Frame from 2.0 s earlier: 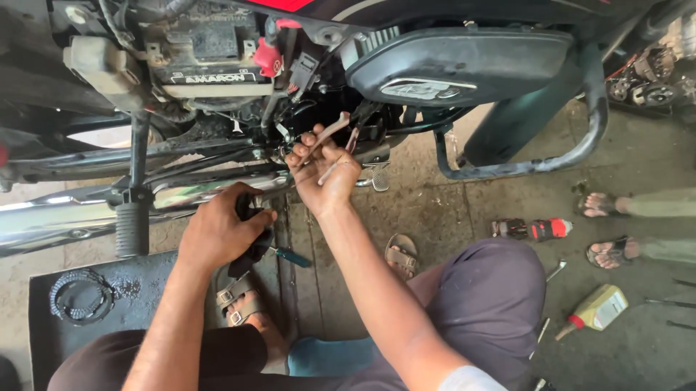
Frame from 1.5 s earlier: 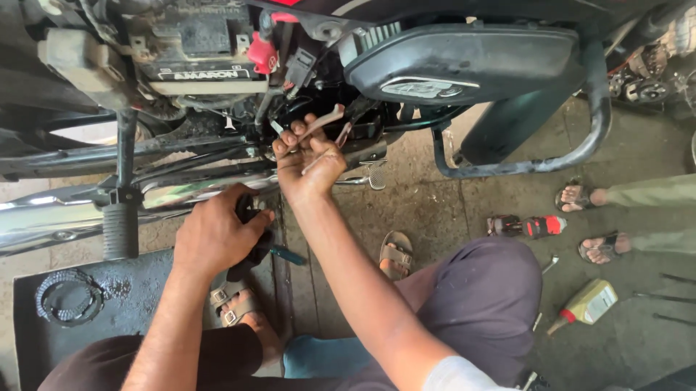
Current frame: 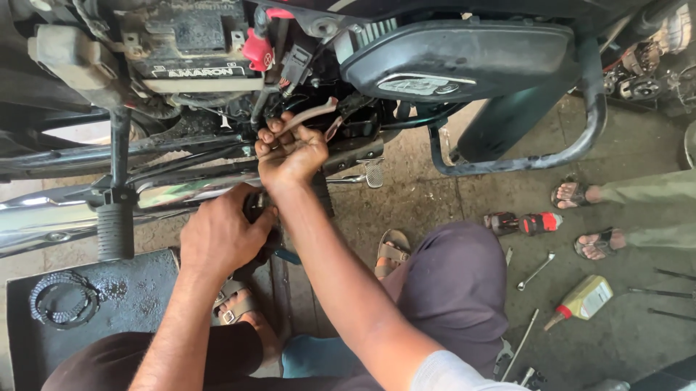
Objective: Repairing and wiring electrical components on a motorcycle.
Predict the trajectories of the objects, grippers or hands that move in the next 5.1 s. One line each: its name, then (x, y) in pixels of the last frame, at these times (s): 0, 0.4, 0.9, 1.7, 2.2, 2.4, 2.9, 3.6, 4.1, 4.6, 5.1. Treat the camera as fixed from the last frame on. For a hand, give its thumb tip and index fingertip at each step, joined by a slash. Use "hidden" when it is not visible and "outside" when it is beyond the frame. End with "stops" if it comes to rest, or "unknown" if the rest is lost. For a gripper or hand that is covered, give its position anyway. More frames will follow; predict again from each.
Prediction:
pink-handled pliers: (320, 119) (320, 121) (382, 213) hidden hidden hidden hidden hidden hidden hidden hidden
black rag with white label: (259, 241) (262, 234) (279, 271) (352, 232) (324, 384) (255, 293) (258, 284) (267, 296) stops
teal-handled screwdriver: (278, 253) (278, 253) (278, 253) (278, 253) (278, 253) (279, 251) (279, 245) (279, 236) (347, 297) (316, 208) (262, 225)
left hand: (271, 214)/(252, 199) (273, 214)/(254, 195) (309, 241)/(277, 222) (353, 182)/(337, 171) (274, 390)/(303, 245) (338, 371)/(278, 295) (286, 265)/(271, 264) (242, 268)/(242, 266) (322, 272)/(320, 258) (230, 127)/(258, 145) (240, 123)/(254, 137)
right hand: (300, 124)/(287, 117) (302, 124)/(290, 116) (389, 253)/(358, 218) unknown

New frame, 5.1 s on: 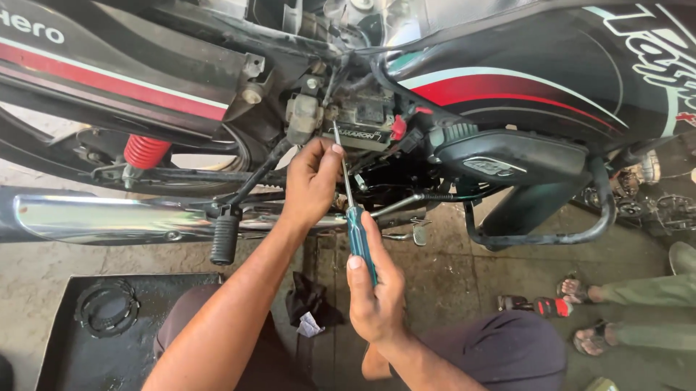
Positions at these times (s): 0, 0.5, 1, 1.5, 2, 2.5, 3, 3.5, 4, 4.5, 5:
teal-handled screwdriver: (352, 209) (342, 195) (335, 193) (334, 213) (336, 194) (322, 202) (324, 204) (325, 213) (318, 212) (318, 210) (323, 209)
left hand: (339, 147)/(343, 159) (338, 137)/(344, 172) (331, 137)/(340, 168) (321, 129)/(333, 161) (337, 139)/(345, 179) (333, 135)/(347, 171) (329, 135)/(343, 162) (321, 134)/(335, 162) (318, 132)/(339, 162) (322, 136)/(335, 162) (327, 136)/(341, 166)
right hand: (357, 259)/(367, 216) (321, 245)/(335, 205) (316, 276)/(316, 262) (316, 264)/(330, 268) (305, 286)/(331, 262) (331, 263)/(295, 265) (333, 180)/(318, 189) (332, 178)/(312, 190) (330, 180)/(314, 189) (335, 172)/(318, 180) (336, 177)/(321, 184)

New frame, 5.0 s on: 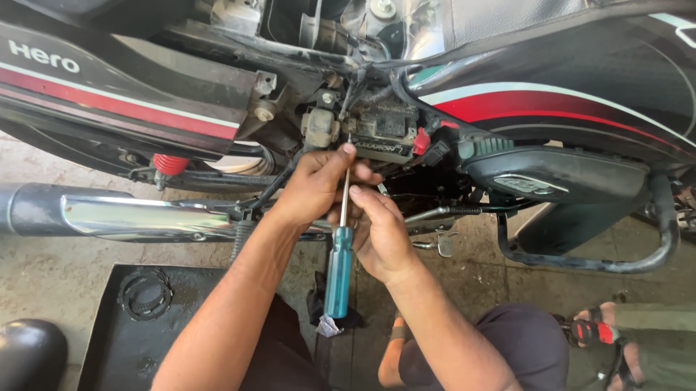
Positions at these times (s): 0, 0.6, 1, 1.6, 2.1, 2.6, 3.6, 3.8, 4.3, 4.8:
teal-handled screwdriver: (344, 224) (344, 223) (347, 220) (350, 221) (404, 285) (429, 298) (379, 145) (365, 100) (366, 118) (390, 302)
black battery cable with metal lug: (349, 98) (349, 98) (349, 98) (349, 98) (349, 98) (349, 98) (349, 98) (343, 81) hidden hidden
left hand: (348, 145)/(364, 176) (353, 148)/(358, 171) (360, 148)/(360, 171) (346, 140)/(364, 160) (346, 134)/(335, 116) (320, 114)/(310, 114) (362, 283)/(347, 284) (363, 290)/(353, 285) (363, 289)/(354, 281) (288, 264)/(290, 263)
right hand: (358, 189)/(341, 196) (351, 181)/(338, 196) (354, 188)/(347, 193) (360, 182)/(355, 202) (398, 254)/(393, 258) (421, 276)/(409, 265) (350, 125)/(355, 107) (332, 101)/(352, 103) (326, 127)/(337, 133) (387, 319)/(386, 312)

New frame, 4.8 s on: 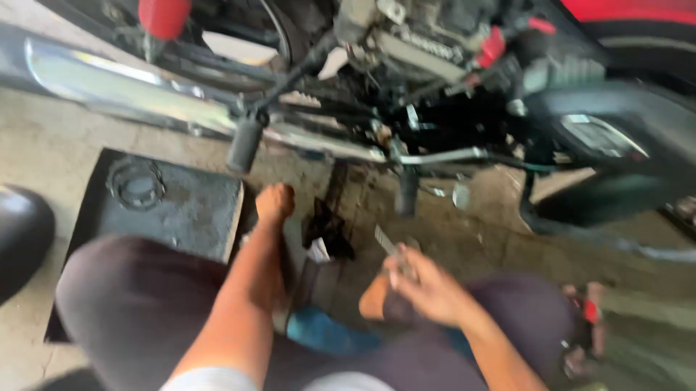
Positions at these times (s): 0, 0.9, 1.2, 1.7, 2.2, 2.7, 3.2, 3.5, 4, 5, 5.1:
teal-handled screwdriver: (399, 258) (386, 263) (405, 278) (671, 352) (558, 224) (500, 152) (492, 157) (484, 163) (474, 172) (491, 182) (487, 184)
red battery terminal cap with cable: (490, 48) (490, 48) (490, 48) (490, 48) (505, 48) (510, 64) (508, 68) (504, 68) (506, 77) (505, 101) (505, 101)
blue plastic stool: (332, 331) (328, 350) (318, 367) outside stops
left hand: (289, 200)/(291, 199) (342, 341)/(349, 335) (338, 300)/(336, 296) (466, 155)/(463, 121) (497, 109)/(500, 52) (488, 103)/(502, 80) (479, 99)/(502, 75) (477, 96)/(498, 80) (491, 95)/(496, 94) (500, 102)/(497, 144) (497, 100)/(497, 141)
right hand: (392, 275)/(392, 268) (389, 296)/(373, 255) (413, 293)/(403, 258) outside (647, 355)/(599, 337) (490, 249)/(486, 239) (472, 246)/(472, 239) (449, 250)/(487, 246) (429, 274)/(441, 257) (447, 257)/(458, 272) (451, 254)/(465, 268)

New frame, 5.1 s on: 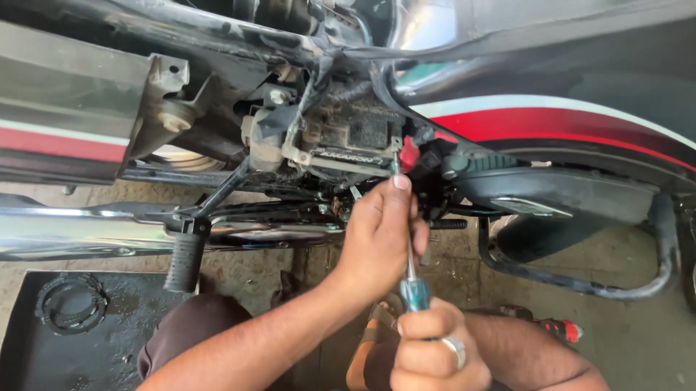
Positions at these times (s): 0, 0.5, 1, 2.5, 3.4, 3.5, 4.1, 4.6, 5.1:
teal-handled screwdriver: (411, 272) (426, 292) (416, 328) (424, 297) (424, 303) (416, 299) (401, 299) (406, 300) (448, 259)
left hand: (402, 179)/(414, 217) (426, 192)/(420, 237) (418, 211)/(438, 248) (433, 232)/(438, 219) (429, 213)/(434, 240) (421, 205)/(437, 238) (411, 202)/(426, 231) (399, 191)/(400, 191) (411, 192)/(404, 183)
right hand: (389, 358)/(405, 372) outside outside/(448, 376) (433, 386)/(438, 318) (435, 269)/(416, 293) (436, 269)/(405, 288) (413, 271)/(393, 287) (408, 269)/(398, 285) (440, 247)/(423, 250)

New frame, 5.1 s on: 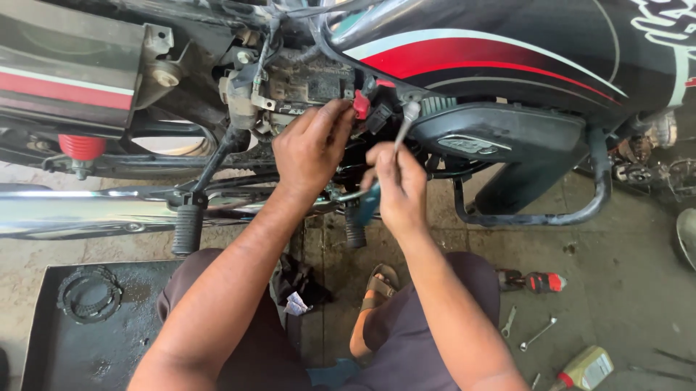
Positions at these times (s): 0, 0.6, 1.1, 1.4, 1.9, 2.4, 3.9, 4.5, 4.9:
black rag with white label: (300, 288) (300, 288) (300, 288) (300, 288) (300, 288) (295, 272) hidden hidden hidden
teal-handled screwdriver: (386, 165) (385, 130) (387, 134) (381, 133) (359, 212) (342, 271) hidden hidden hidden
red battery terminal cap with cable: (360, 104) (360, 99) (359, 99) (352, 102) (352, 86) (352, 86) (352, 86) hidden hidden
left hand: (352, 112)/(344, 103) (349, 106)/(343, 92) (350, 110)/(348, 105) (353, 122)/(348, 110) (339, 255)/(343, 242) (282, 269)/(279, 261) (254, 232)/(253, 193) (237, 198)/(227, 177) (213, 208)/(197, 185)
right hand: (378, 154)/(369, 162) (359, 107)/(361, 94) (364, 108)/(365, 98) (361, 115)/(357, 104) (365, 121)/(366, 116) (338, 273)/(345, 269) outside unknown

